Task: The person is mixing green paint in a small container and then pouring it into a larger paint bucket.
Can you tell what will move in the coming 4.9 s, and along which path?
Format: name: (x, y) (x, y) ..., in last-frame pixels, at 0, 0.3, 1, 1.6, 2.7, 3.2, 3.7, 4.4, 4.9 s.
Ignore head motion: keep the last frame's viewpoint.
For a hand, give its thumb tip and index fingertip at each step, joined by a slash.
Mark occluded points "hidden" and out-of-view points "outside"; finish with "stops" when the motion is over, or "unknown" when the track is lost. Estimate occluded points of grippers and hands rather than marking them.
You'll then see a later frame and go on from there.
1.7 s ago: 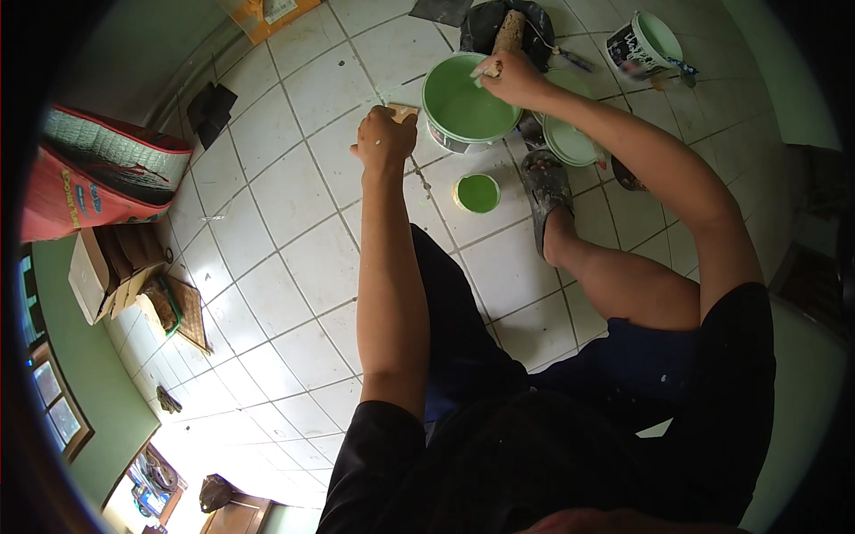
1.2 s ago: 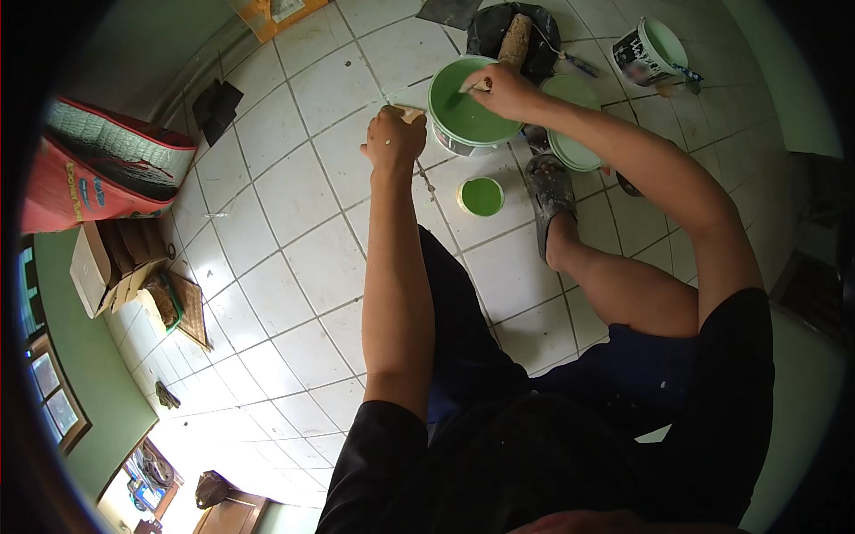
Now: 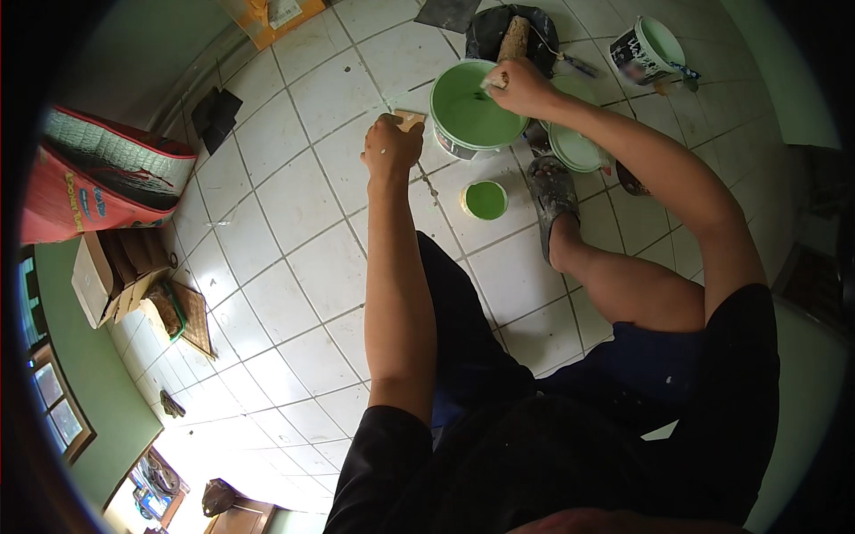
paint-covered stirring stick: (490, 85) (470, 118) (493, 82) (492, 96) (496, 108) (490, 87) (475, 88) (478, 77) (472, 84)
left hand: (420, 128)/(397, 121) (413, 130)/(391, 124) (421, 128)/(398, 121) (413, 131)/(393, 126) (421, 131)/(398, 127) (430, 127)/(406, 122) (435, 127)/(416, 125) (444, 129)/(424, 129) (455, 129)/(432, 124)
right hand: (493, 93)/(491, 89) (473, 120)/(469, 117) (487, 94)/(489, 91) (491, 102)/(492, 98) (493, 111)/(488, 109) (489, 92)/(482, 87) (474, 97)/(470, 91) (475, 84)/(478, 82) (467, 93)/(476, 85)

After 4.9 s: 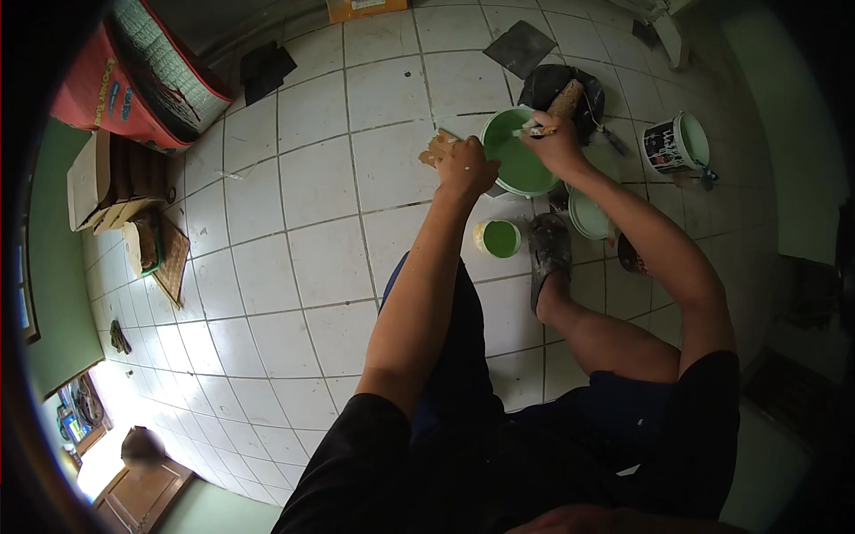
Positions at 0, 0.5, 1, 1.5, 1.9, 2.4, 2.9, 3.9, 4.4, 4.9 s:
paint-covered stirring stick: (528, 131) (535, 142) (537, 136) (529, 138) (512, 159) (523, 164) (520, 163) (544, 149) (554, 144) (540, 145)
left hand: (498, 165)/(478, 154) (498, 164)/(479, 153) (495, 162)/(476, 151) (492, 158)/(480, 148) (481, 159)/(473, 151) (417, 142)/(401, 141) (422, 145)/(406, 140) (444, 150)/(427, 140) (452, 155)/(434, 143) (460, 158)/(443, 145)
right hand: (521, 137)/(531, 132) (527, 144)/(533, 141) (530, 138)/(535, 139) (521, 143)/(522, 140) (507, 167)/(509, 165) (509, 167)/(516, 165) (518, 164)/(524, 166) (536, 147)/(539, 148) (542, 142)/(543, 138) (532, 147)/(534, 142)

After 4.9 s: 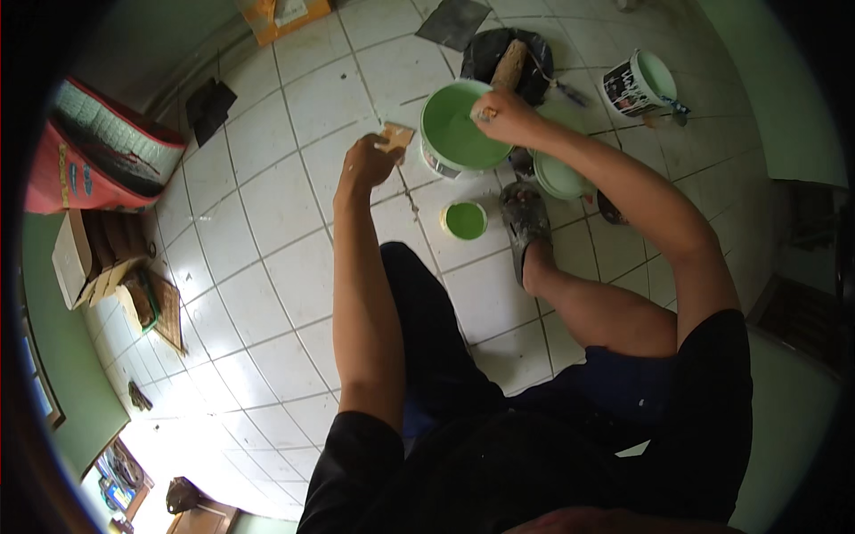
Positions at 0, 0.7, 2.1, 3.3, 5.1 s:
paint-covered stirring stick: (484, 116) (460, 147) (491, 101) (470, 131) (451, 129)
left hand: (405, 150)/(387, 141) (387, 157)/(372, 152) (403, 152)/(385, 144) (396, 159)/(380, 151) (409, 165)/(391, 155)
right hand: (476, 121)/(476, 115) (463, 152)/(462, 152) (484, 105)/(487, 105) (466, 136)/(471, 134) (439, 141)/(436, 136)

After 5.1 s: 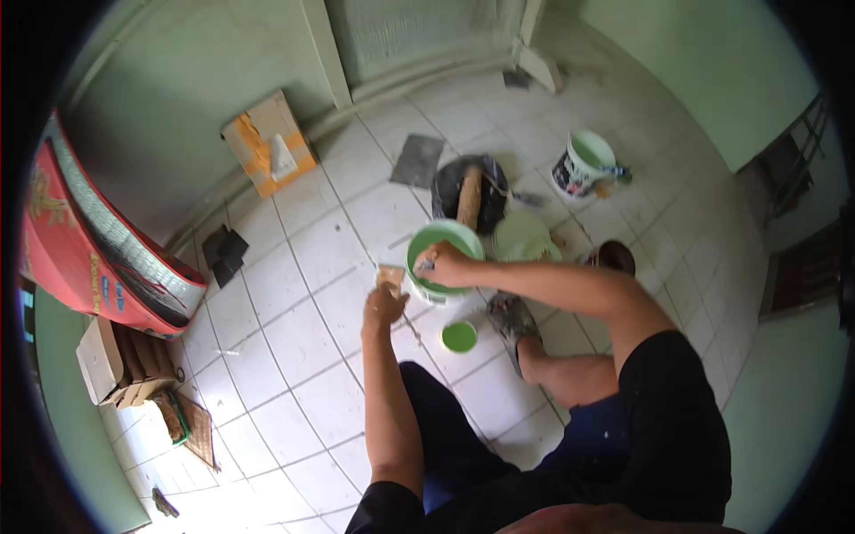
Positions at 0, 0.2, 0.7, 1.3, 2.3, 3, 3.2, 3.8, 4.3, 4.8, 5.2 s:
paint-covered stirring stick: (427, 264) (446, 247) (436, 249) (447, 239) (419, 256) (430, 261) (428, 253) hidden hidden (449, 272) (444, 243)
left hand: (402, 300)/(386, 293) (410, 298)/(395, 289) (411, 293)/(391, 285) (405, 280)/(397, 272) (395, 277)/(383, 273) (395, 273)/(382, 268) (384, 267)/(373, 263) (379, 269)/(368, 268) (387, 269)/(375, 267) (383, 261)/(375, 265) (337, 252)/(379, 250)
right hand: (420, 276)/(417, 272) (443, 250)/(442, 248) (433, 253)/(432, 253) (440, 249)/(436, 244) (422, 263)/(417, 254) (428, 264)/(425, 253) (424, 257)/(417, 246) (462, 276)/(453, 267) (450, 255)/(450, 254) (461, 261)/(453, 259) (459, 240)/(457, 239)

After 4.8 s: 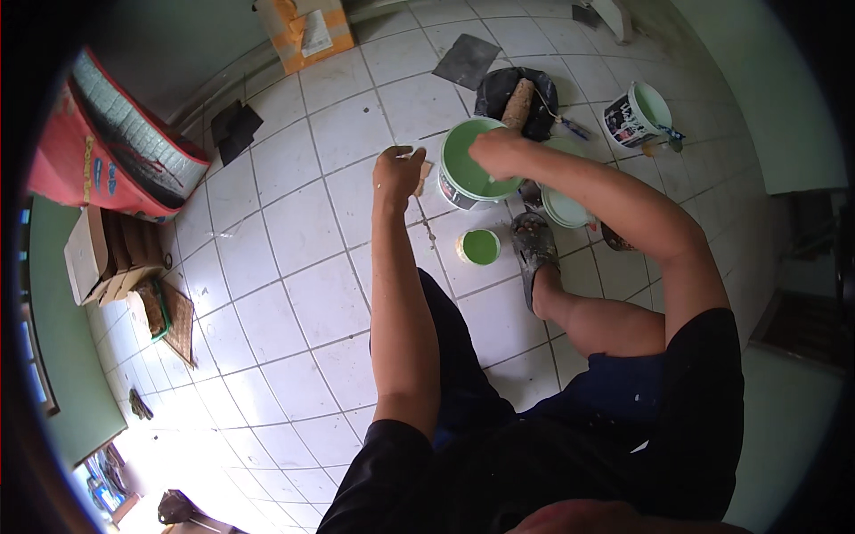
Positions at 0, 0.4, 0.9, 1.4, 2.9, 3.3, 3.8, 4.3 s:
paint-covered stirring stick: (490, 176) (491, 146) (482, 159) (483, 176) (483, 138) (475, 170) (486, 180) (483, 154)
left hand: (423, 147)/(411, 150) (375, 124)/(422, 133) (436, 166)/(432, 132) (427, 188)/(414, 166) (431, 185)/(430, 174) stops
right hand: (506, 168)/(498, 165) (508, 147)/(506, 145) (505, 153)/(499, 150) (503, 168)/(497, 165) (494, 138)/(492, 137) (496, 161)/(490, 159) (501, 162)/(501, 160) (504, 149)/(501, 146)

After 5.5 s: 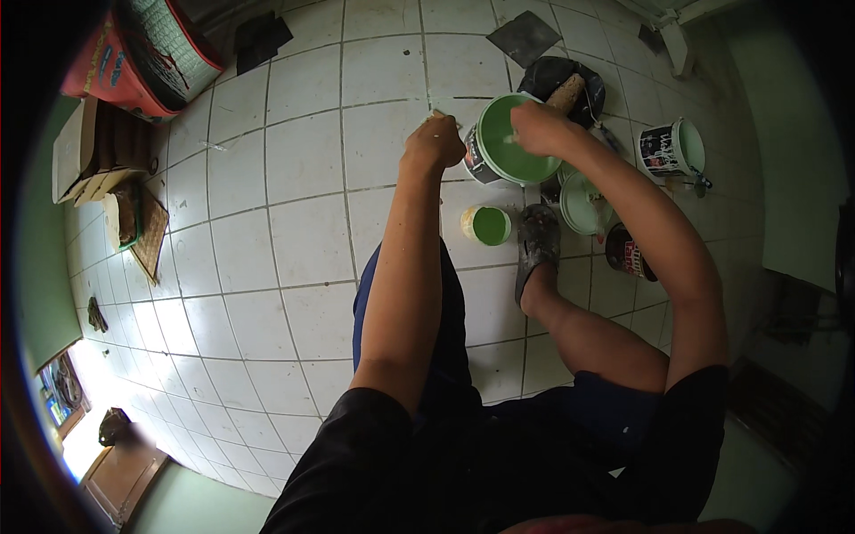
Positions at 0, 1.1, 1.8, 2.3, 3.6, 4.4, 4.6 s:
paint-covered stirring stick: (512, 139) (522, 143) (513, 144) (531, 126) (528, 121) (503, 146) (530, 119)
right hand: (534, 139)/(530, 134) (549, 147)/(547, 140) (542, 146)/(541, 142) (544, 135)/(543, 130) (544, 131)/(536, 124) (531, 147)/(521, 136) (540, 119)/(536, 115)

